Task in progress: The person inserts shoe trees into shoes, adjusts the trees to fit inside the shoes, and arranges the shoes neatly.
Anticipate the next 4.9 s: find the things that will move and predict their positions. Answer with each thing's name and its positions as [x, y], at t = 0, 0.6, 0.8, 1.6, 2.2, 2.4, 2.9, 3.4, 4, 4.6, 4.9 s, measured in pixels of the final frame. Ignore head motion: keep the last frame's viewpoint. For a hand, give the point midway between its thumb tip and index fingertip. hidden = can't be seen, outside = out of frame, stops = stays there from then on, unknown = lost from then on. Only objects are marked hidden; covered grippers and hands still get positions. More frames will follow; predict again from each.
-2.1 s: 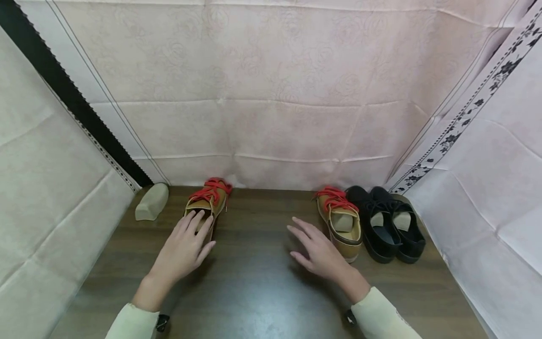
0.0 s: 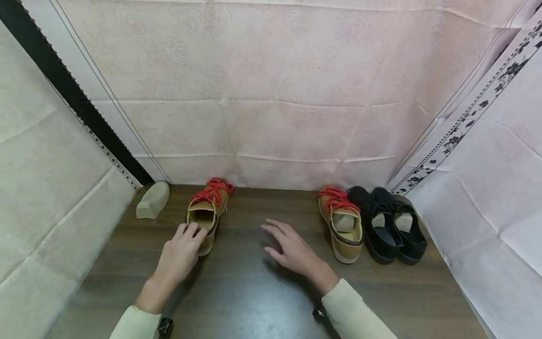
tan shoe with red laces: [206, 214] [211, 217] [215, 219] [233, 223] [244, 225] [248, 225] [258, 227] [267, 231] [275, 234] stops
left hand: [200, 237] [205, 243] [208, 244] [225, 249] [238, 252] [243, 253] [258, 256] [272, 260] [284, 264] stops
right hand: [261, 237] [264, 237] [264, 236] [263, 234] [264, 229] [266, 228] [274, 229] [283, 231] stops

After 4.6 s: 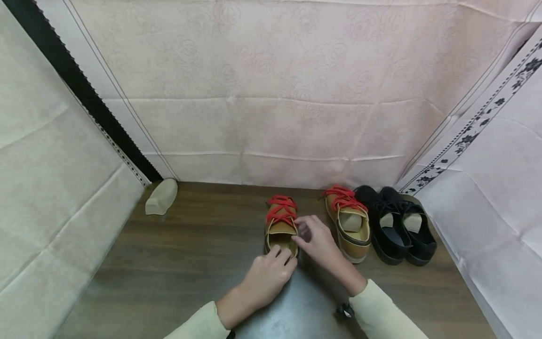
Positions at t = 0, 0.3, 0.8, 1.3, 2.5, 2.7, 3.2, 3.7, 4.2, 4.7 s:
left hand: [289, 262] [288, 262] [289, 263] [281, 254] [219, 220] [208, 216] [179, 206] [166, 201] [155, 201] [156, 204]

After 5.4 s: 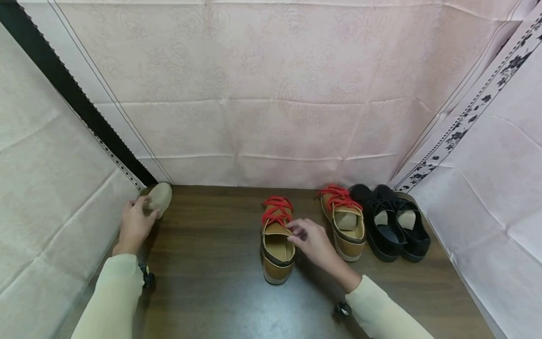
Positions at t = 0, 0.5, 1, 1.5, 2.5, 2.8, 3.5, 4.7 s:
beige shoe tree: [157, 201] [157, 200] [158, 200] [160, 202] [176, 201] [187, 199] [206, 204] [233, 219]
left hand: [152, 205] [153, 205] [152, 206] [152, 206] [164, 206] [172, 204] [190, 207] [215, 215]

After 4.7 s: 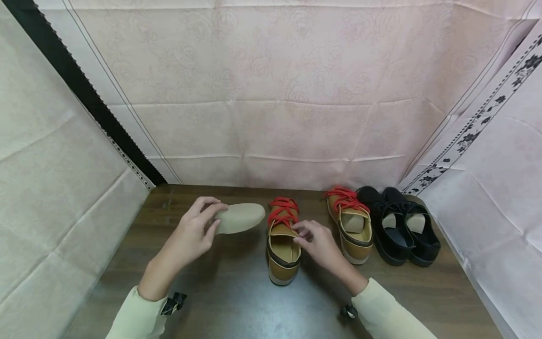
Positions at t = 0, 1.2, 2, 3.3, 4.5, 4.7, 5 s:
beige shoe tree: [239, 218] [260, 243] [272, 247] [286, 247] stops
left hand: [222, 214] [246, 234] [263, 238] [287, 239] stops

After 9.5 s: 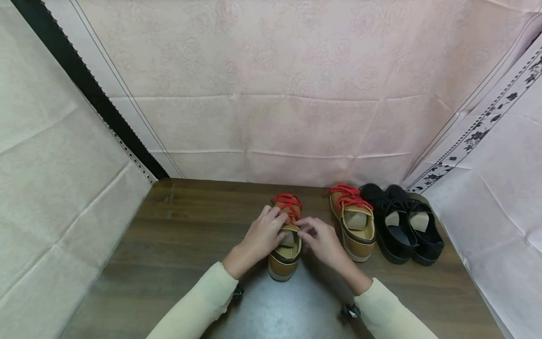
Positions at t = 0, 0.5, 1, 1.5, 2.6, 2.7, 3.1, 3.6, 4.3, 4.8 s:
tan shoe with red laces: [285, 235] [286, 235] [286, 234] [285, 234] [285, 234] [285, 234] [285, 234] [286, 234] [297, 230] [308, 226]
beige shoe tree: [287, 238] [286, 237] [287, 236] [286, 236] [286, 236] [286, 236] [286, 236] [286, 237] [296, 231] [307, 227]
left hand: [286, 229] [283, 228] [285, 229] [282, 227] [285, 253] [286, 255] [287, 263] [288, 260] [300, 255] [313, 250]
right hand: [295, 230] [295, 230] [295, 230] [296, 236] [299, 251] [302, 251] [312, 251] [321, 248] [335, 231] [347, 228]

